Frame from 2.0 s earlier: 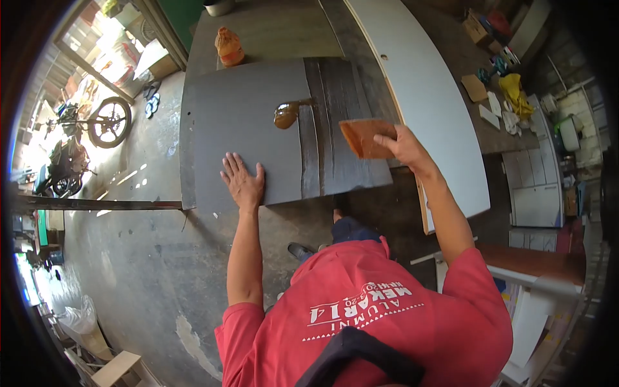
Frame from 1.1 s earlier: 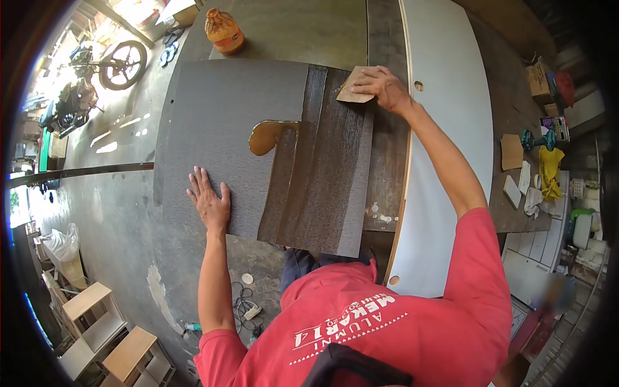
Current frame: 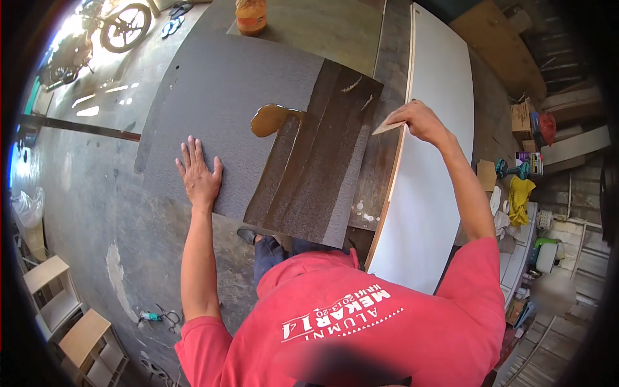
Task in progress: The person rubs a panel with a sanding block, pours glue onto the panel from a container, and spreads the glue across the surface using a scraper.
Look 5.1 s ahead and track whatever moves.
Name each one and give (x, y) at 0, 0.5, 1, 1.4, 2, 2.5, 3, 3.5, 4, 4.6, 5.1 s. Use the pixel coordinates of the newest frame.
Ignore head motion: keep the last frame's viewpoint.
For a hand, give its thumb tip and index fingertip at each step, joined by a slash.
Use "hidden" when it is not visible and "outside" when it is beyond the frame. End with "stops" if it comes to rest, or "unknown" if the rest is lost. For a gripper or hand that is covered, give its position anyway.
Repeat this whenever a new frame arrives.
flat tan glue scraper: (389, 126) (350, 114) (371, 120) (352, 129) (342, 177) (333, 217) (337, 123) (346, 216) (357, 238) (324, 213) (333, 244)
right hand: (407, 124)/(388, 122) (369, 122)/(354, 115) (389, 126)/(370, 120) (372, 140)/(354, 131) (364, 185)/(344, 179) (351, 224)/(332, 218) (356, 129)/(341, 120) (367, 222)/(348, 219) (381, 242)/(363, 238) (342, 223)/(327, 215) (343, 257)/(330, 248)

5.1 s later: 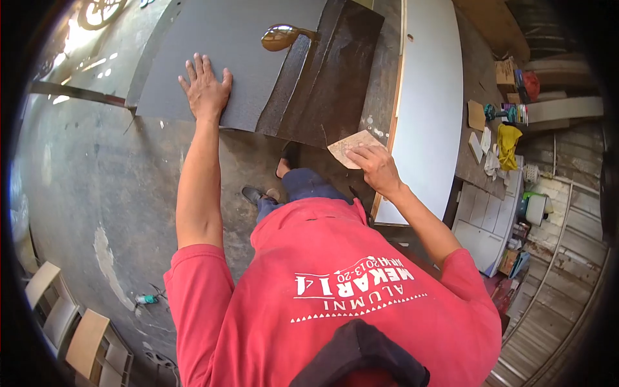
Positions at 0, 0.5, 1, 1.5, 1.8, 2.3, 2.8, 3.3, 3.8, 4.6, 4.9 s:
flat tan glue scraper: (353, 149) (372, 124) (347, 98) (345, 171) (366, 15) (371, 4) (323, 19) (273, 127) (310, 0) outside (306, 6)
right hand: (365, 163)/(351, 154) (387, 137)/(377, 125) (362, 107)/(349, 100) (364, 167)/(355, 156) (376, 20)/(375, 15) (365, 7)/(361, 5) (333, 25)/(326, 21) (283, 136)/(277, 128) (319, 11)/(318, 3) (319, 3)/outside (316, 11)/(309, 7)

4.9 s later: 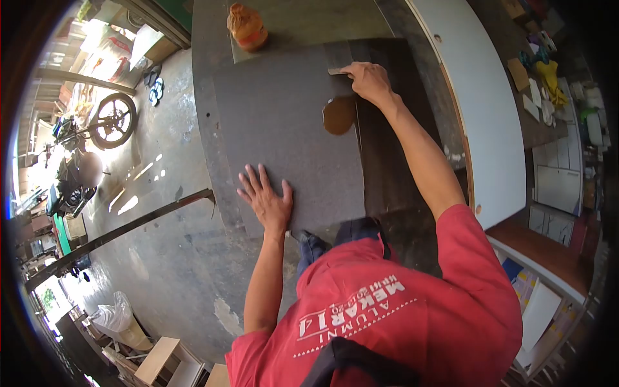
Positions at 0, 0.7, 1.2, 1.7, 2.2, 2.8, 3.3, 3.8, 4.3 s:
flat tan glue scraper: (341, 71) (355, 238) (321, 68) (318, 52) (313, 66) (332, 225) (271, 107) (321, 63) (330, 88)
left hand: (282, 182)/(260, 165) (259, 185)/(231, 174) (260, 186)/(227, 174) (262, 185)/(228, 172) (260, 185)/(227, 172) (250, 183)/(228, 173) stops
right hand: (354, 73)/(344, 69) (372, 239)/(363, 230) (335, 73)/(326, 66) (316, 59)/(310, 50) (322, 70)/(313, 66) (344, 229)/(336, 221) (287, 112)/(281, 105) (339, 74)/(328, 67) (344, 92)/(333, 89)

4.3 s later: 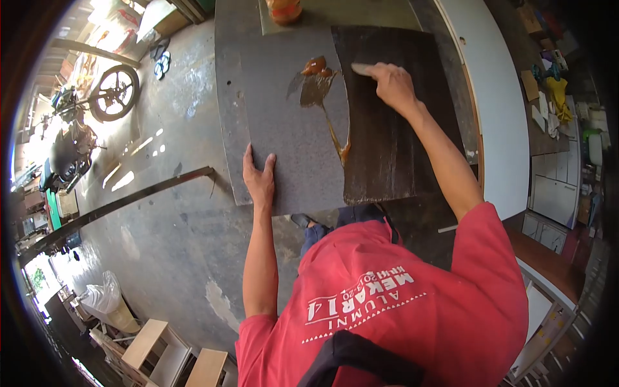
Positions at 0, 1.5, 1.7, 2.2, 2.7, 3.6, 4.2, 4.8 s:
flat tan glue scraper: (366, 70) (390, 36) (389, 37) (374, 31) (329, 117) (324, 45) (323, 35) (324, 173)
right hand: (379, 76)/(369, 71) (388, 43)/(381, 32) (389, 44)/(381, 33) (374, 38)/(377, 41) (342, 117)/(334, 113) (338, 52)/(331, 44) (324, 42)/(315, 35) (335, 178)/(322, 172)

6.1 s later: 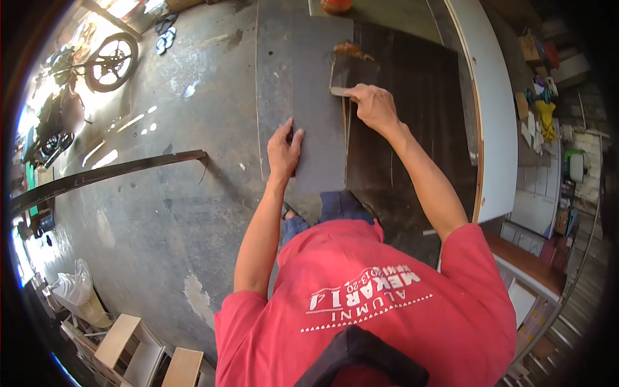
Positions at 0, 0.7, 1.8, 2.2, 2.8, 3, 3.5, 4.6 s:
flat tan glue scraper: (344, 92) (343, 103) (442, 151) (313, 161) (461, 142) (462, 162) (459, 191) (453, 141)
right hand: (357, 97)/(348, 94) (354, 109)/(348, 100) (438, 157)/(437, 152) (321, 176)/(325, 167) (471, 150)/(465, 140) (470, 170)/(462, 161) (466, 200)/(461, 192) (460, 151)/(457, 143)

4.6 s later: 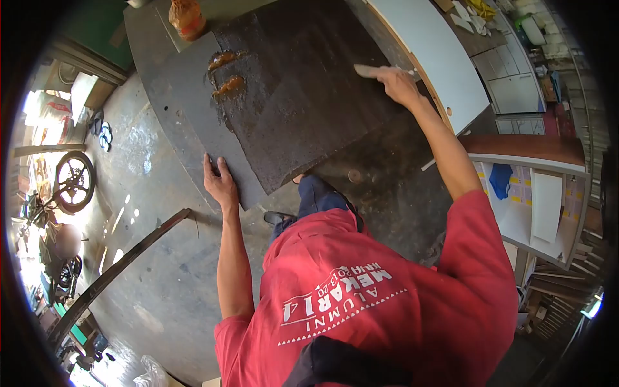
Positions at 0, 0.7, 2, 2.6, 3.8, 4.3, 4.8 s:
flat tan glue scraper: (370, 72) (308, 172) (254, 19) (230, 106) (197, 47) (200, 49) (197, 55)
right hand: (384, 76)/(376, 71) (317, 186)/(316, 181) (260, 23)/(263, 23) (243, 103)/(236, 104) (202, 49)/(194, 47) (204, 51)/(195, 50) (205, 52)/(197, 54)

